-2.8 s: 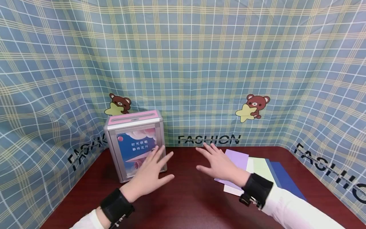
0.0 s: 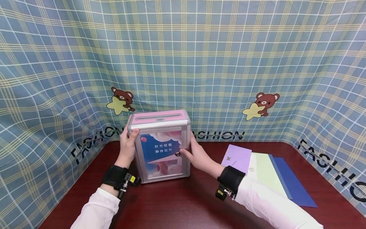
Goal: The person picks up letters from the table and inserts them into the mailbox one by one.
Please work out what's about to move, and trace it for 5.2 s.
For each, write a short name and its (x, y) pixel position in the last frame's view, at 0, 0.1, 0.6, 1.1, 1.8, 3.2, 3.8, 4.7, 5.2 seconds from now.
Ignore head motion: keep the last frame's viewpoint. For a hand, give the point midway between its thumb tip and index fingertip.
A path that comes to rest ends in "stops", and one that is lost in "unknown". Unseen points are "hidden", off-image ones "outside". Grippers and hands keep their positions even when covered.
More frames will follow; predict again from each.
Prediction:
pink and silver mailbox: (161, 147) (164, 148) (179, 151) (194, 154) (199, 155) (200, 152) stops
purple envelope: (236, 163) (236, 163) (236, 163) (236, 163) (236, 163) (239, 163) (247, 163) (248, 141) (254, 89)
left hand: (134, 123) (137, 123) (152, 125) (166, 127) (171, 125) (172, 125) (172, 126) (175, 127) (183, 155)
right hand: (184, 139) (188, 141) (202, 147) (217, 153) (237, 142) (246, 163) (257, 165) (253, 135) (265, 88)

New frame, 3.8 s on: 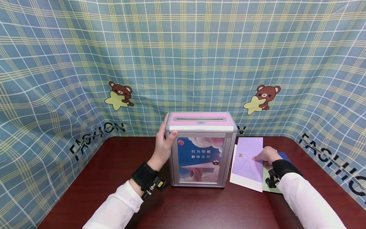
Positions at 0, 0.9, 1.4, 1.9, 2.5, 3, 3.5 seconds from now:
purple envelope: (248, 158) (250, 137) (259, 83) (241, 56) (217, 70) (208, 81) (206, 93)
left hand: (172, 122) (175, 123) (183, 151) (180, 160) (180, 160) (173, 152) (183, 58)
right hand: (258, 160) (255, 131) (269, 82) (246, 57) (222, 72) (215, 82) (214, 93)

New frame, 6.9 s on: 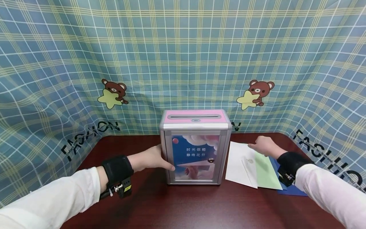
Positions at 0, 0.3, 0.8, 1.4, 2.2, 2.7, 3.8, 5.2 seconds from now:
white envelope: (242, 164) (242, 164) (243, 159) (244, 153) (243, 151) (246, 145) (250, 95) (205, 67)
left hand: (177, 156) (178, 155) (180, 153) (182, 147) (183, 146) (183, 149) (181, 153) (181, 153)
right hand: (254, 150) (253, 152) (248, 159) (246, 152) (249, 151) (252, 145) (257, 92) (214, 66)

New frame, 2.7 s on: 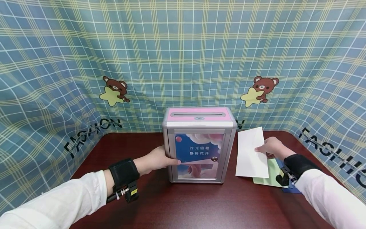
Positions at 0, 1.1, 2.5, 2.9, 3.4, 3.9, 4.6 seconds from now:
white envelope: (252, 153) (257, 100) (203, 67) (202, 73) (200, 71) (201, 83) (209, 98)
left hand: (181, 154) (178, 158) (178, 158) (178, 159) (179, 157) (183, 139) (204, 56)
right hand: (258, 152) (266, 95) (215, 66) (212, 71) (209, 69) (209, 80) (214, 95)

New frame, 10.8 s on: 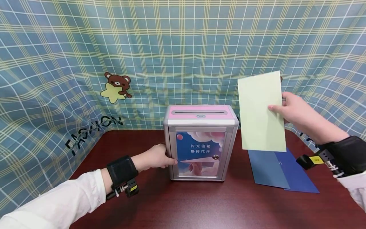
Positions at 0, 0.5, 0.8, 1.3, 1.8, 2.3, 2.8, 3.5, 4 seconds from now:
light green envelope: (262, 113) (264, 70) (252, 55) (220, 53) (210, 62) (207, 63) (207, 80) (202, 90) (200, 94)
left hand: (177, 158) (178, 156) (180, 154) (181, 152) (181, 153) (180, 154) (183, 125) (196, 63) (193, 70)
right hand: (272, 101) (277, 61) (267, 44) (231, 45) (220, 56) (218, 57) (217, 74) (212, 86) (215, 59)

